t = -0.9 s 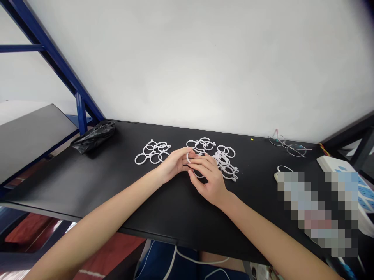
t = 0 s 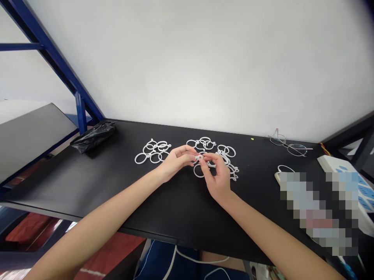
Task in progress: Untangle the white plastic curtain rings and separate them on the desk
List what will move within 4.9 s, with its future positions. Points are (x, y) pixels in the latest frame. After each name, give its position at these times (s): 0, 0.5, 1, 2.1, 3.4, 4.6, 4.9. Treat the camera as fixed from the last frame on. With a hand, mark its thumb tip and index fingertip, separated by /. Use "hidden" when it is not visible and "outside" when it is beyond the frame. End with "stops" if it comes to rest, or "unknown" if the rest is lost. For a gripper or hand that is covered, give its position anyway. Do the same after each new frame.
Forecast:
white plastic curtain ring: (194, 159) (190, 156) (193, 161) (188, 155) (174, 144) (162, 145) (162, 145)
left hand: (196, 157)/(196, 154) (197, 156)/(196, 153) (196, 151)/(198, 162) (185, 138)/(193, 157) (173, 137)/(179, 144) (171, 148)/(181, 141) (170, 147)/(180, 141)
right hand: (203, 161)/(202, 157) (199, 163)/(195, 164) (201, 163)/(202, 165) (201, 164)/(200, 170) (196, 170)/(189, 173) stops

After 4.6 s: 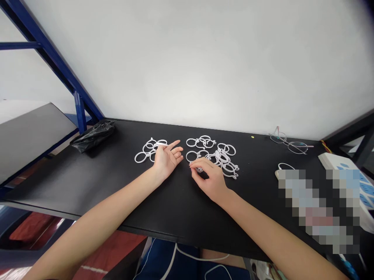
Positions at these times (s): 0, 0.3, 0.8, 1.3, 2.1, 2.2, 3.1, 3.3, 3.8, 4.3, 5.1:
left hand: (171, 147)/(180, 140) (170, 146)/(180, 140) (179, 147)/(186, 144) (185, 145)/(188, 149) (191, 150)/(194, 155) (191, 150)/(194, 155) (192, 151)/(194, 155) (192, 151)/(195, 156) (195, 152)/(197, 158) (196, 152)/(197, 159) (197, 155)/(196, 163)

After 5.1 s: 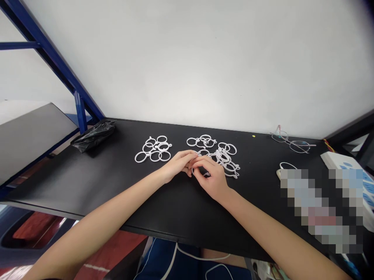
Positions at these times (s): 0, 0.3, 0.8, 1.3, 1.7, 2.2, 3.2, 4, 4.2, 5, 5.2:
white plastic curtain ring: (199, 168) (199, 168) (199, 168) (198, 167) (192, 165) (191, 163) (192, 164) stops
left hand: (198, 155)/(197, 162) (198, 155)/(198, 162) (199, 154)/(199, 162) (199, 152)/(197, 162) (199, 151)/(192, 163) (199, 151)/(185, 164) (200, 152)/(188, 165) (202, 153)/(192, 165) stops

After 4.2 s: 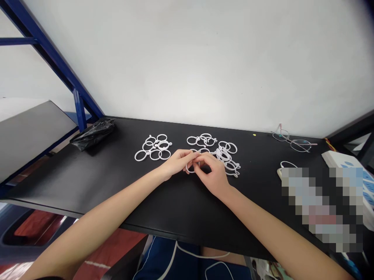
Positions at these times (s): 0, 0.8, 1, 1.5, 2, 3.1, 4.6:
left hand: (202, 152)/(192, 164) (202, 152)/(192, 164) (202, 152)/(192, 165) (201, 154)/(192, 165) (202, 154)/(193, 166) (201, 154)/(193, 165) (196, 146)/(183, 158)

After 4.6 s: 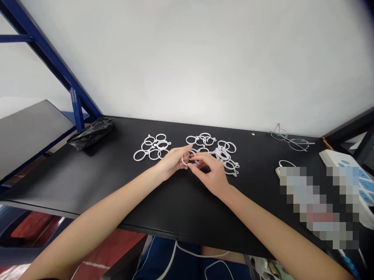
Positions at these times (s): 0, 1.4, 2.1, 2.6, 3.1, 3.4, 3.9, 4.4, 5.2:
white plastic curtain ring: (188, 158) (187, 156) (187, 156) (188, 158) (188, 157) (188, 157) (187, 157) (190, 160) (194, 164)
left hand: (195, 146)/(182, 157) (193, 144)/(184, 157) (193, 144)/(187, 159) (195, 146)/(191, 162) (193, 144)/(190, 157) (192, 145)/(192, 155) (192, 145)/(193, 155) (194, 146)/(194, 157) (197, 156)/(192, 167)
right hand: (191, 165)/(190, 161) (193, 163)/(193, 163) (193, 165)/(192, 162) (193, 166)/(192, 163) (192, 164)/(193, 159) (192, 164)/(192, 158) (193, 164)/(194, 162) (194, 165)/(196, 166) (193, 165)/(193, 165)

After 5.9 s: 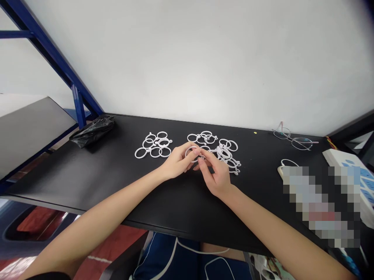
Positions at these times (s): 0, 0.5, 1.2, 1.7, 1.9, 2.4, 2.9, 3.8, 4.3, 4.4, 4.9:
white plastic curtain ring: (192, 154) (193, 154) (192, 157) (192, 157) (192, 155) (184, 145) (180, 143) (173, 140) stops
left hand: (199, 149)/(200, 155) (193, 144)/(196, 155) (193, 143)/(193, 158) (193, 143)/(195, 158) (192, 142)/(195, 160) (193, 139)/(193, 154) (164, 136)/(177, 135) (192, 143)/(192, 148) (198, 145)/(199, 150) (198, 145)/(199, 151) (200, 149)/(197, 155)
right hand: (200, 160)/(195, 149) (201, 160)/(195, 151) (199, 162)/(201, 170) (200, 161)/(201, 168) (200, 160)/(202, 170) (204, 154)/(203, 163) (192, 164)/(188, 164) (197, 159)/(193, 158) (197, 160)/(194, 155) (196, 161)/(194, 157) (194, 165)/(192, 158)

